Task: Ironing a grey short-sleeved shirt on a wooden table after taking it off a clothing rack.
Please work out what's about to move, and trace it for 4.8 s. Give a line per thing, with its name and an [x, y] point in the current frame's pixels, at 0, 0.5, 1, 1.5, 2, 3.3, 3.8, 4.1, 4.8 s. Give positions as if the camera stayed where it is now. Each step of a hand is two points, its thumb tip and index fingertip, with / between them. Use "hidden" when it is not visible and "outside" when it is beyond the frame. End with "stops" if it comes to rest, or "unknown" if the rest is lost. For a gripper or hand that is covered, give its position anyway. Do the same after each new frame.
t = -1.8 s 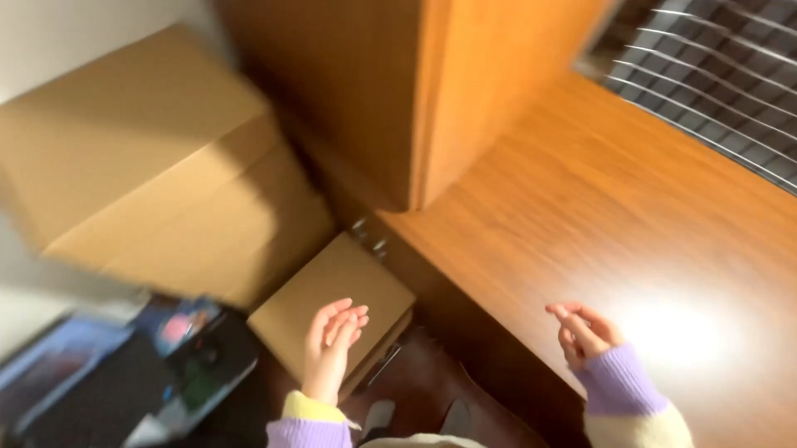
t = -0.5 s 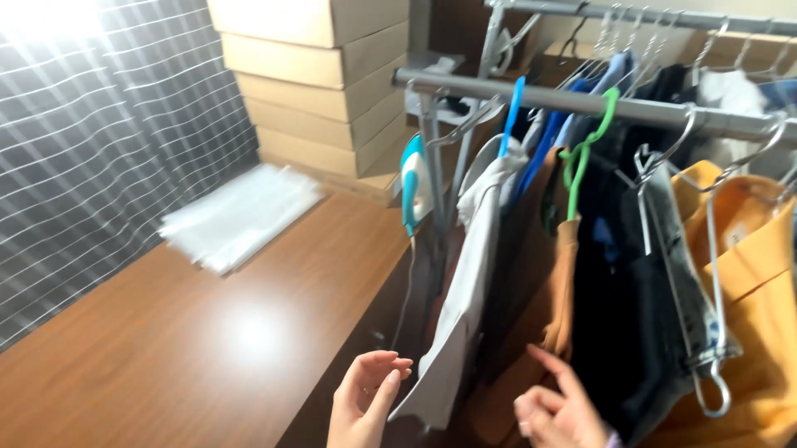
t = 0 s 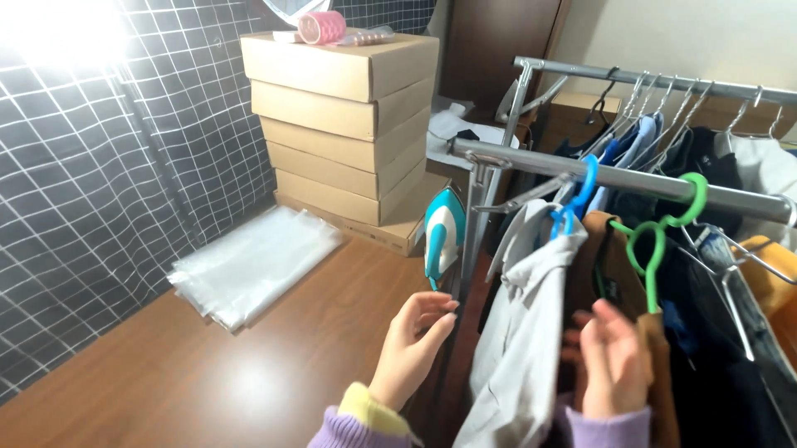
grey short-sleeved shirt: [523, 342] [523, 342] [516, 372] [519, 375] outside outside outside outside outside
blue plastic hanger: [567, 214] [567, 214] [563, 232] [584, 219] [607, 350] hidden hidden hidden hidden
left hand: [451, 318]/[451, 304] [455, 306]/[458, 295] [483, 334]/[491, 327] [482, 344]/[490, 335] [560, 399]/[574, 410] unknown
right hand: [590, 327]/[601, 305] [585, 235]/[575, 240] [555, 255]/[567, 273] [569, 245]/[566, 257] [604, 370]/[602, 411] outside outside unknown

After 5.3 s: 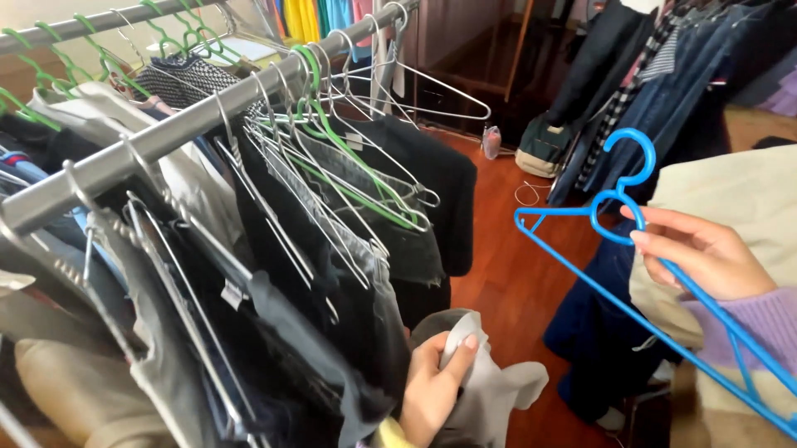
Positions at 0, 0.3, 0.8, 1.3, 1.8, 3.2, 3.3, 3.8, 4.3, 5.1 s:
grey short-sleeved shirt: [483, 386] [466, 329] [440, 284] [443, 275] [438, 279] [457, 268] [458, 262] [438, 314] [414, 403] [440, 316]
blue plastic hanger: [648, 274] [559, 151] [469, 77] [441, 77] [410, 88] [464, 64] stops
bunch of green and wire hangers: [355, 168] [355, 168] [355, 168] [355, 168] [355, 168] [355, 168] [355, 168] [355, 168] [355, 168] [372, 151]
left hand: [473, 338]/[474, 360] [441, 297]/[434, 323] [435, 271]/[431, 283] [433, 265]/[429, 289] [429, 268]/[431, 288] [431, 250]/[430, 272] [430, 245]/[426, 269] [409, 298]/[420, 320] [372, 401]/[387, 435] [410, 285]/[417, 310]
right hand: [637, 241]/[622, 212] [552, 155]/[540, 134] [436, 86]/[425, 73] [403, 71]/[394, 61] [385, 88]/[377, 80] [504, 132]/[499, 128] [496, 156]/[487, 157] [458, 276]/[450, 281] [426, 235]/[402, 179] [377, 156]/[388, 162]

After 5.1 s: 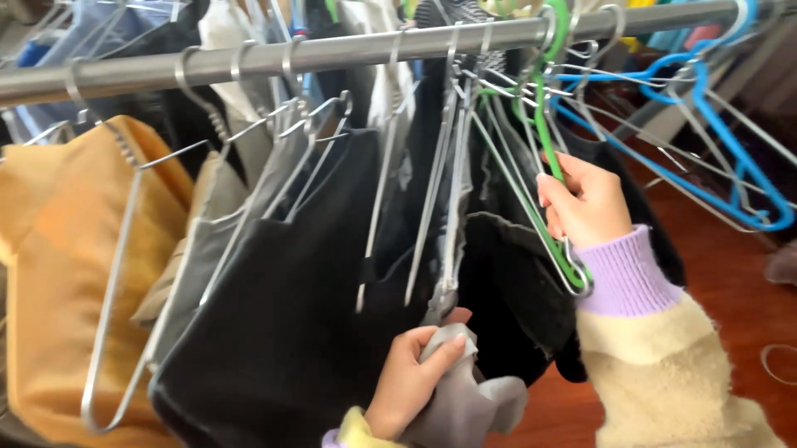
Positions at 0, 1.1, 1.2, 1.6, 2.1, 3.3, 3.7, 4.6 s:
grey short-sleeved shirt: [463, 396] [499, 382] [489, 380] [497, 341] [473, 333] [501, 348] [517, 347] [498, 338]
bunch of green and wire hangers: [538, 174] [597, 202] [584, 200] [536, 183] [586, 233] outside [685, 197] [633, 159]
left hand: [464, 338]/[448, 367] [505, 325]/[478, 348] [495, 318]/[484, 314] [480, 219]/[427, 200] [475, 238]/[450, 205] [540, 241]/[543, 235] [528, 260]/[533, 256] [497, 289]/[498, 283]
right hand: [541, 183]/[547, 198] [615, 244]/[602, 221] [594, 237]/[580, 215] [537, 215]/[536, 204] [602, 285]/[600, 266] outside [701, 237]/[678, 216] [656, 176]/[666, 149]

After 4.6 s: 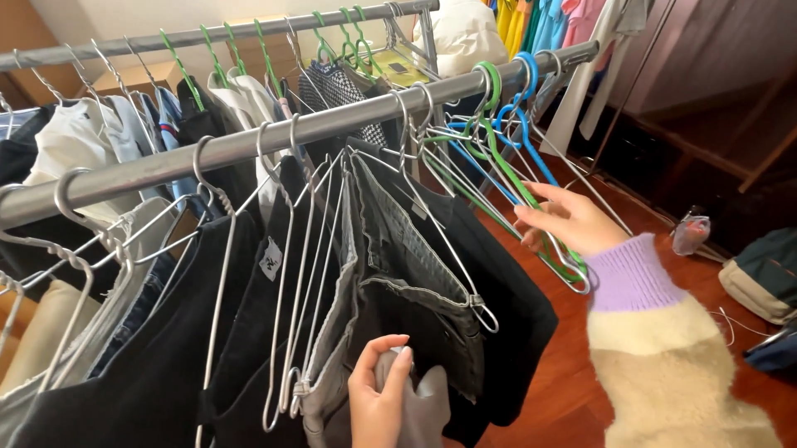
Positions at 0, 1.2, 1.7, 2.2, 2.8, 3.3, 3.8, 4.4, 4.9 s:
grey short-sleeved shirt: [417, 408] [418, 444] outside outside outside outside [429, 446] outside outside
bunch of green and wire hangers: [504, 193] [481, 202] [481, 202] [481, 202] [481, 202] [481, 202] [481, 202] [481, 202] hidden
silver wire hanger: [289, 280] [289, 280] [289, 280] [326, 259] [458, 285] [593, 262] [500, 174] [481, 189] hidden
left hand: [407, 352]/[409, 345] [412, 391]/[413, 385] outside outside outside outside [419, 416]/[421, 414] [393, 433]/[394, 424] outside
right hand: [520, 210]/[528, 180] [531, 334]/[508, 277] [286, 289]/[306, 275] [347, 272]/[367, 274] [540, 306]/[546, 347] [650, 287]/[649, 327] [516, 184]/[515, 210] [455, 253]/[450, 233] outside/[15, 447]

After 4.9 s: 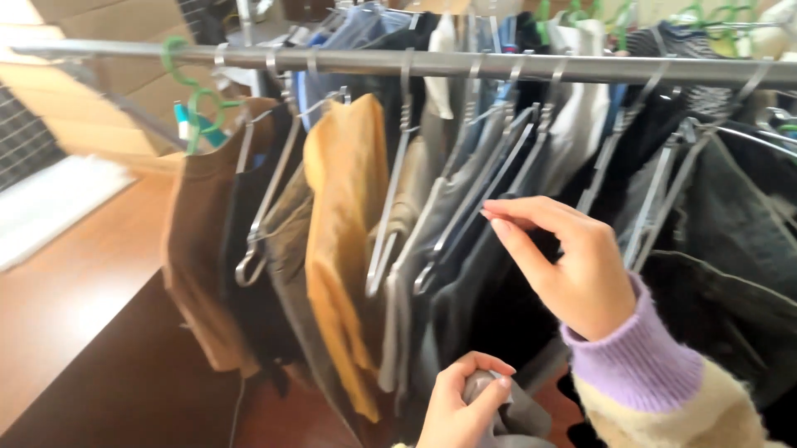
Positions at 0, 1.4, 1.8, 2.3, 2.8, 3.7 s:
grey short-sleeved shirt: [513, 413] outside [231, 447] [199, 418] [148, 384] [142, 408]
left hand: [506, 381]/[511, 379] [274, 412]/[280, 405] [105, 411]/[112, 391] [58, 439]/[67, 416] outside outside
right hand: [497, 226]/[485, 214] [273, 298]/[267, 276] [226, 422]/[219, 398] [186, 373]/[200, 353] [34, 336]/[71, 323] [137, 289]/[147, 279]

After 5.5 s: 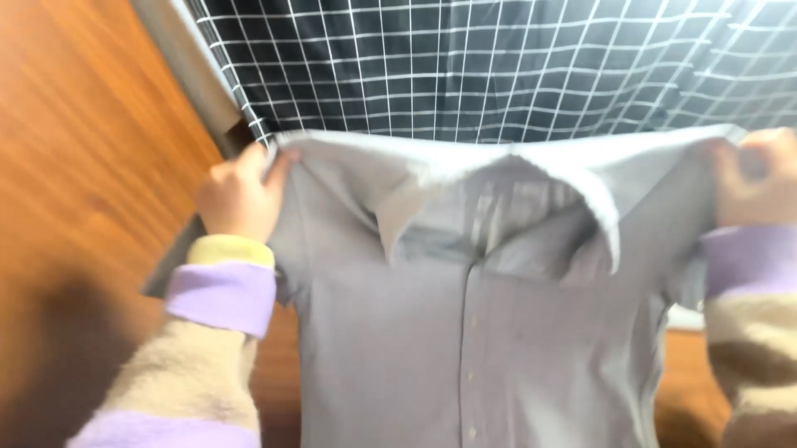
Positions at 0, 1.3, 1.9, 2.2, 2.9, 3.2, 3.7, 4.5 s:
grey short-sleeved shirt: [479, 336] [449, 353] [462, 392] [465, 398] [470, 404] [456, 394] stops
left hand: [295, 155]/[262, 175] [248, 287]/[235, 278] outside outside outside outside [359, 426]/[344, 389] [414, 414]/[397, 373]
right hand: [688, 148]/[718, 173] [636, 243]/[643, 238] outside outside outside outside [601, 381]/[617, 378] [509, 441]/[529, 391]

